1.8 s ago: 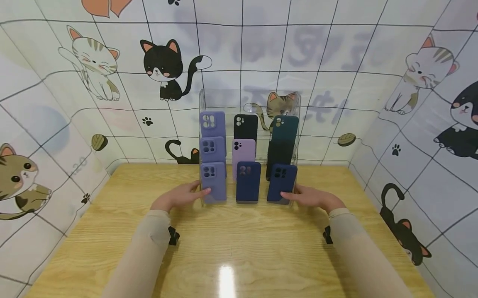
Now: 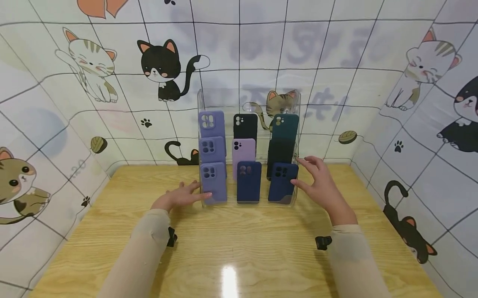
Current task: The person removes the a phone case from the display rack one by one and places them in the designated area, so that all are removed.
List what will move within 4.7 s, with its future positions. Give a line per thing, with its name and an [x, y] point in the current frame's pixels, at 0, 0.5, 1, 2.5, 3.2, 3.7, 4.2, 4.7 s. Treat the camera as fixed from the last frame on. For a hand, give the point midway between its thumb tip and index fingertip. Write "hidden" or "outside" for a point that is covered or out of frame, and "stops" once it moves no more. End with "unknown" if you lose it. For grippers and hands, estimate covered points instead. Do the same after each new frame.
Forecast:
navy blue phone case: [283, 182] [282, 184] [282, 185] [210, 238] [200, 235] stops
right hand: [298, 170] [297, 174] [296, 176] [223, 217] [215, 216] [214, 215] [229, 180] [264, 170]

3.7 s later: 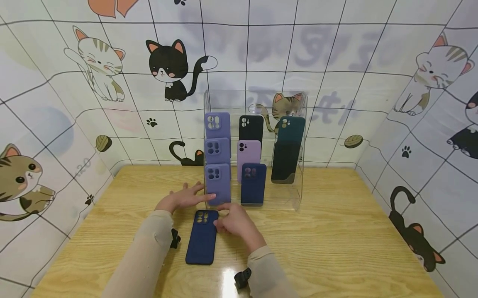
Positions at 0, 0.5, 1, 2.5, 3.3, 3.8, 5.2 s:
navy blue phone case: [253, 184] [253, 184] [253, 184] [251, 187] [251, 179] [240, 216] [231, 237]
right hand: [218, 216] [234, 182] [269, 172] [264, 180] [265, 172] [251, 200] [241, 218]

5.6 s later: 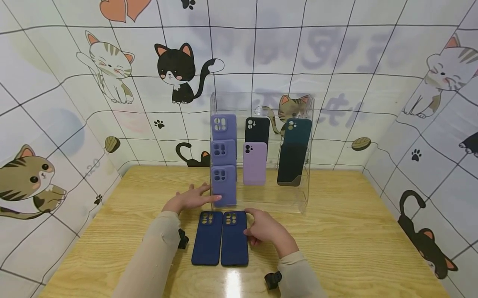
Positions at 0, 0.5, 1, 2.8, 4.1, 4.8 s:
right hand: [246, 221] [246, 222] [246, 223] [234, 177] [237, 178] [241, 171]

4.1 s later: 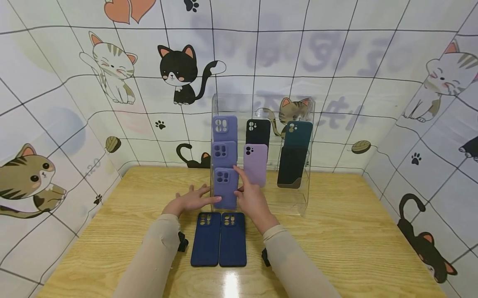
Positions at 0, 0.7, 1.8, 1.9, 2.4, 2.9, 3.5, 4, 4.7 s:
purple phone case: [226, 188] [229, 182] [261, 207] [261, 213] [260, 229] [259, 233] [259, 235] [261, 240] [259, 240]
right hand: [238, 179] [242, 173] [273, 194] [273, 199] [272, 214] [271, 217] [270, 219] [273, 225] [271, 227]

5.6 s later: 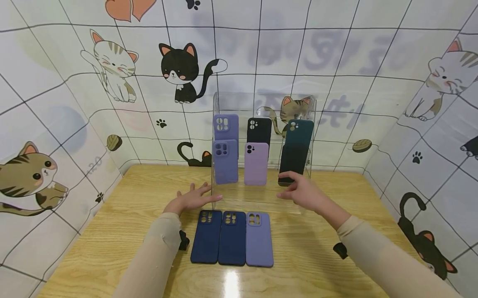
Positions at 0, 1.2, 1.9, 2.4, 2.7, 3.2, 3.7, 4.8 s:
black phone case: [292, 164] [292, 164] [289, 166] [289, 166] [289, 165] [289, 166] [294, 154] [286, 210]
right hand: [280, 185] [305, 152] [300, 154] [299, 153] [300, 153] [303, 154] [310, 145] [299, 193]

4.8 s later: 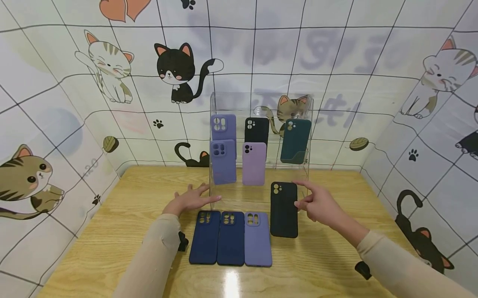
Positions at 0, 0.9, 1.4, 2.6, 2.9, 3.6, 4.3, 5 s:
black phone case: [284, 209] [285, 232] [286, 236] stops
right hand: [297, 192] [296, 214] [296, 218] [294, 223] [293, 223] [288, 207] [283, 175] [273, 157]

